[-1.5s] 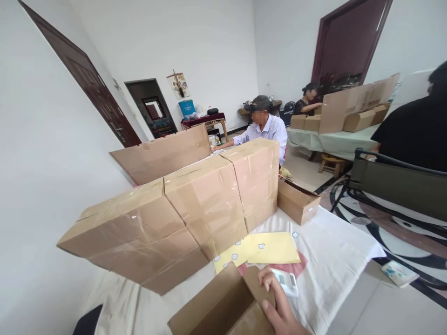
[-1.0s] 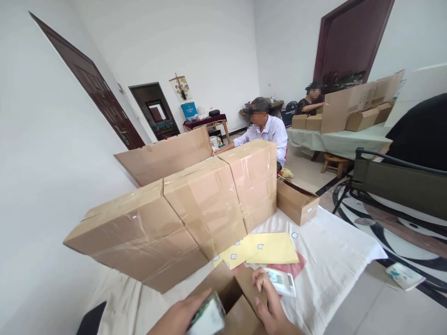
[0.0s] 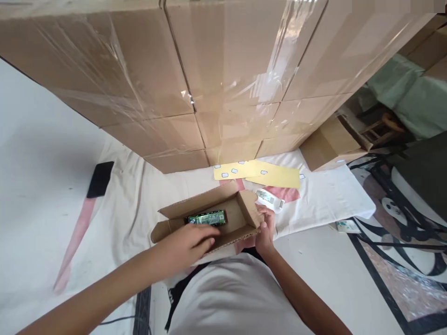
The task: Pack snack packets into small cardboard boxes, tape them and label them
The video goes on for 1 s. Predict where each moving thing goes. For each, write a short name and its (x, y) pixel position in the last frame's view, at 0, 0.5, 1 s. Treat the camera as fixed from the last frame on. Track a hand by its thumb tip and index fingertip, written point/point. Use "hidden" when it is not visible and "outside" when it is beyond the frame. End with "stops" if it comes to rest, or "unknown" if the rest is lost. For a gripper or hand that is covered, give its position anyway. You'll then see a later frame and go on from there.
green snack packet: (207, 219) (212, 218) (217, 217)
left hand: (214, 238)/(221, 231) (209, 236)/(224, 212) (211, 224)/(214, 214)
right hand: (264, 222)/(259, 212) (250, 219)/(251, 201) (246, 216)/(246, 199)

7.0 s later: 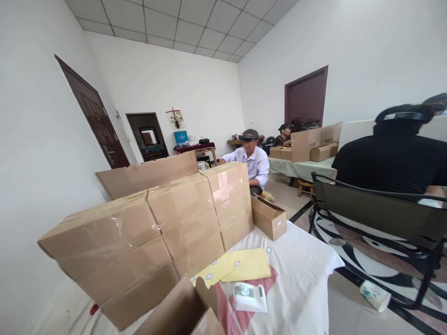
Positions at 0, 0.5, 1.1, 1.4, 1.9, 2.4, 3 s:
small cardboard box: (183, 315) outside outside outside (173, 329) outside (171, 328)

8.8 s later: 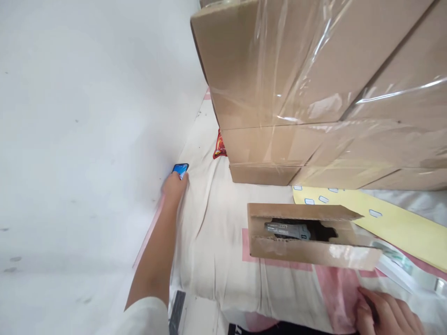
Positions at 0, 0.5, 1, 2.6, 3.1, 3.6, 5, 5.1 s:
white tape dispenser: (405, 270) (405, 270) (405, 270) (403, 269) (399, 273) (398, 272) (403, 273) (412, 279)
left hand: (185, 173)/(181, 177) (186, 174)/(180, 177) (185, 175)/(179, 179) (433, 331)/(426, 286) (412, 293)/(399, 251) (428, 302)/(407, 254) (420, 299)/(411, 257) (427, 305)/(420, 263)

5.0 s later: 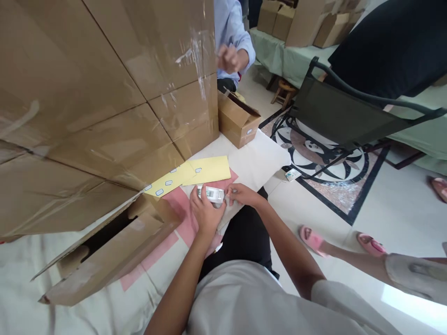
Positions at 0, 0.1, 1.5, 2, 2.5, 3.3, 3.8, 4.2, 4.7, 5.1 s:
small cardboard box: (112, 251) (112, 251) (108, 249) (113, 245) (113, 242) (113, 243) (114, 247) (116, 249) (119, 253) (121, 260)
left hand: (222, 200)/(204, 186) (221, 202)/(204, 187) (60, 273)/(75, 276) (102, 247)/(101, 248) (110, 245)/(108, 243) (107, 235)/(101, 224) (116, 239)/(104, 226) (112, 237)/(107, 225) (105, 242)/(108, 228) (106, 251)/(109, 235)
right hand: (227, 198)/(232, 197) (228, 196)/(233, 197) (128, 244)/(118, 223) (126, 244)/(119, 223) (128, 243)/(119, 224) (128, 244)/(120, 224) (126, 249)/(120, 226) (124, 252)/(119, 227) (122, 264)/(113, 234) (139, 273)/(120, 240)

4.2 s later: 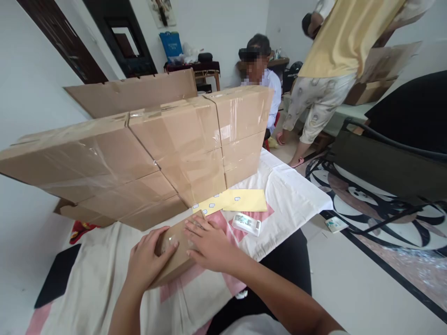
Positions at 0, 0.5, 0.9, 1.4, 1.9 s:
small cardboard box: (175, 251) (176, 256) (177, 263) (190, 263) (232, 278)
left hand: (174, 240)/(170, 230) (170, 242)/(171, 232) (171, 249)/(172, 238) (176, 249)/(178, 240) (197, 253)/(197, 253)
right hand: (186, 253)/(183, 231) (185, 262)/(181, 236) (192, 277)/(185, 242) (214, 291)/(204, 242) (269, 320)/(260, 267)

